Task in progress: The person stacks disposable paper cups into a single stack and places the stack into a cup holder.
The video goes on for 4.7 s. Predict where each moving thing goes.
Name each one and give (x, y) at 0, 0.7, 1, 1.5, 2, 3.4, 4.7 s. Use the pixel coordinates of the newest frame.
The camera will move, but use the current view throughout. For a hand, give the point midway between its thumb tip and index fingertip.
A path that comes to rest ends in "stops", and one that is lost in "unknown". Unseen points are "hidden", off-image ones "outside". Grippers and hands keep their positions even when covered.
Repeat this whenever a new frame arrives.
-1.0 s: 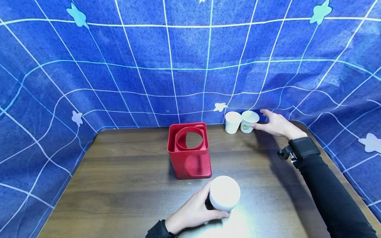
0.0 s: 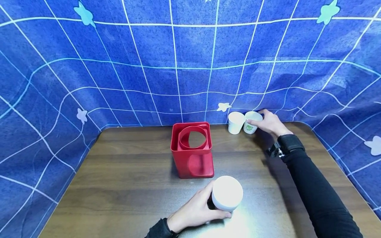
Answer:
white paper cup with green logo: (252, 122) (257, 130) (257, 135) (255, 141) (252, 146) (246, 159) (230, 187)
right hand: (249, 117) (255, 125) (254, 131) (251, 138) (250, 144) (245, 159) (226, 185)

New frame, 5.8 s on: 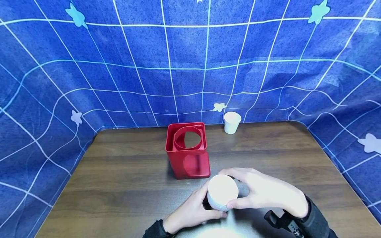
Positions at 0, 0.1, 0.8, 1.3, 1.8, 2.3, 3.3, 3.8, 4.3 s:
white paper cup with green logo: (232, 122) (232, 122) (232, 122) (232, 122) (232, 122) (232, 122) (230, 123) (233, 127) (235, 134)
right hand: (218, 191) (217, 191) (231, 169) (239, 141) (235, 129) (231, 124) (228, 118) (229, 123) (232, 130)

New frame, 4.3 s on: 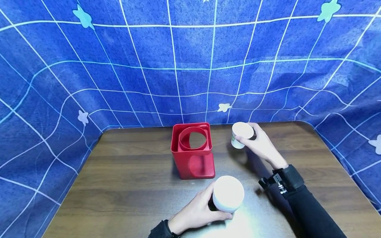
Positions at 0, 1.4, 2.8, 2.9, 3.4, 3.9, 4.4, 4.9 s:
white paper cup with green logo: (241, 135) (240, 149) (231, 189) (231, 190) (231, 192) (230, 193) hidden hidden
stack of white paper cups: (228, 194) (228, 195) (227, 201) (227, 201) (228, 197) (228, 196) (228, 192) (233, 180)
left hand: (225, 197) (226, 198) (225, 197) (225, 196) (226, 197) (225, 197) (226, 195) (225, 183)
right hand: (237, 131) (237, 145) (226, 188) (225, 189) (225, 192) (220, 193) (221, 189) (226, 175)

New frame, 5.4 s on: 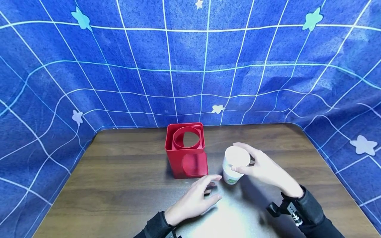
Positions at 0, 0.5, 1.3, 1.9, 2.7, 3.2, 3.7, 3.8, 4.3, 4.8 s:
stack of white paper cups: (235, 165) (237, 162) (238, 162) (237, 161) (238, 162) (239, 155) (237, 140) (235, 136) (225, 120) (200, 121)
red plastic cup holder: (186, 151) (186, 151) (186, 151) (186, 151) (187, 153) (187, 157) stops
left hand: (217, 186) (211, 189) (179, 167) (161, 129) (165, 134) (165, 138) stops
right hand: (229, 156) (233, 153) (236, 153) (234, 153) (235, 152) (238, 145) (236, 130) (234, 126) (225, 110) (203, 113)

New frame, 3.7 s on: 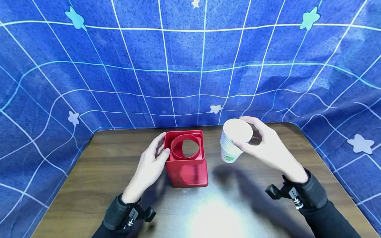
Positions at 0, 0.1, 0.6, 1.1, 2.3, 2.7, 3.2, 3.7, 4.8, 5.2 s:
stack of white paper cups: (235, 140) (233, 136) (222, 120) (197, 122) (185, 146) (188, 152) stops
left hand: (163, 141) (163, 141) (163, 140) (163, 140) (163, 141) (164, 140) (164, 143) (162, 155) (167, 159) (166, 161)
right hand: (234, 130) (232, 126) (222, 111) (201, 114) (182, 141) (186, 145) (191, 147) (206, 146) (197, 179) (196, 181)

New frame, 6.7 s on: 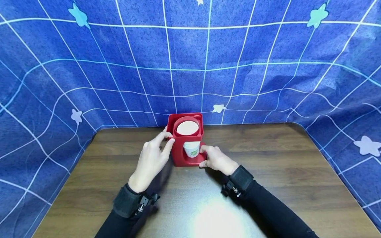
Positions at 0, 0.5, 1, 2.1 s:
stack of white paper cups: (189, 133) (189, 126) (188, 122) (187, 116)
red plastic cup holder: (186, 139) (186, 132) (186, 128) (185, 123)
left hand: (169, 139) (169, 130) (169, 125) (172, 126)
right hand: (196, 161) (195, 153) (194, 148) (193, 141)

